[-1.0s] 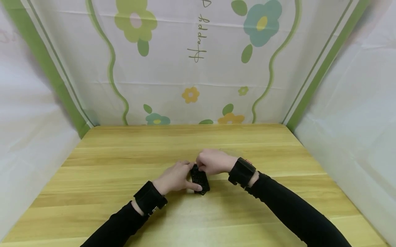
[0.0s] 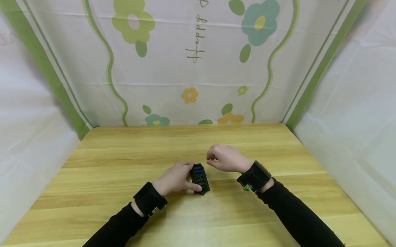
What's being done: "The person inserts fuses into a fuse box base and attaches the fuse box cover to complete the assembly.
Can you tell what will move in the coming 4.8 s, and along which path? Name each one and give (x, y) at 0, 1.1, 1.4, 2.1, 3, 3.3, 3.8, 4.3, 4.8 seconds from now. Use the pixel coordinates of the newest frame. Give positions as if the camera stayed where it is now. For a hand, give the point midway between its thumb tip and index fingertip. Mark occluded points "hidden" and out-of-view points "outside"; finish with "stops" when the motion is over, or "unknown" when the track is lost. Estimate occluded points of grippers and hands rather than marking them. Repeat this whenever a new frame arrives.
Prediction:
right hand: (208, 164) (230, 162) (237, 164) (252, 166) (254, 183) stops

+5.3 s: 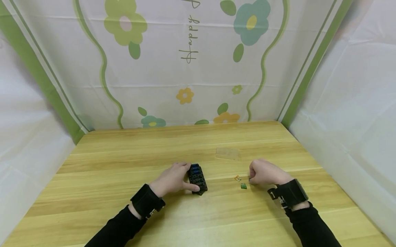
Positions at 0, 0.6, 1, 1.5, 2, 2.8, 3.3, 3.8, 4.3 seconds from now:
small blue blade fuse: (249, 179) (249, 178) (247, 176) (246, 171) stops
right hand: (257, 181) (255, 181) (251, 178) (248, 176) stops

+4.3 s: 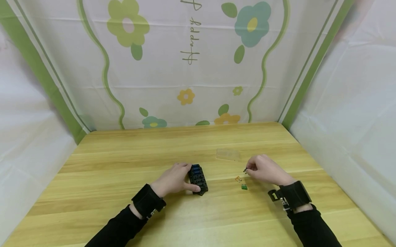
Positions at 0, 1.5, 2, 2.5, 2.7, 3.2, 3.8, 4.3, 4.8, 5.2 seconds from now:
small blue blade fuse: (246, 169) (237, 169) (228, 172) (223, 170) (222, 170) (217, 168) (207, 168) (204, 169) (201, 170) (199, 170)
right hand: (248, 173) (239, 173) (230, 175) (225, 175) (223, 174) (218, 171) (209, 170) (206, 171) (202, 173) (202, 175)

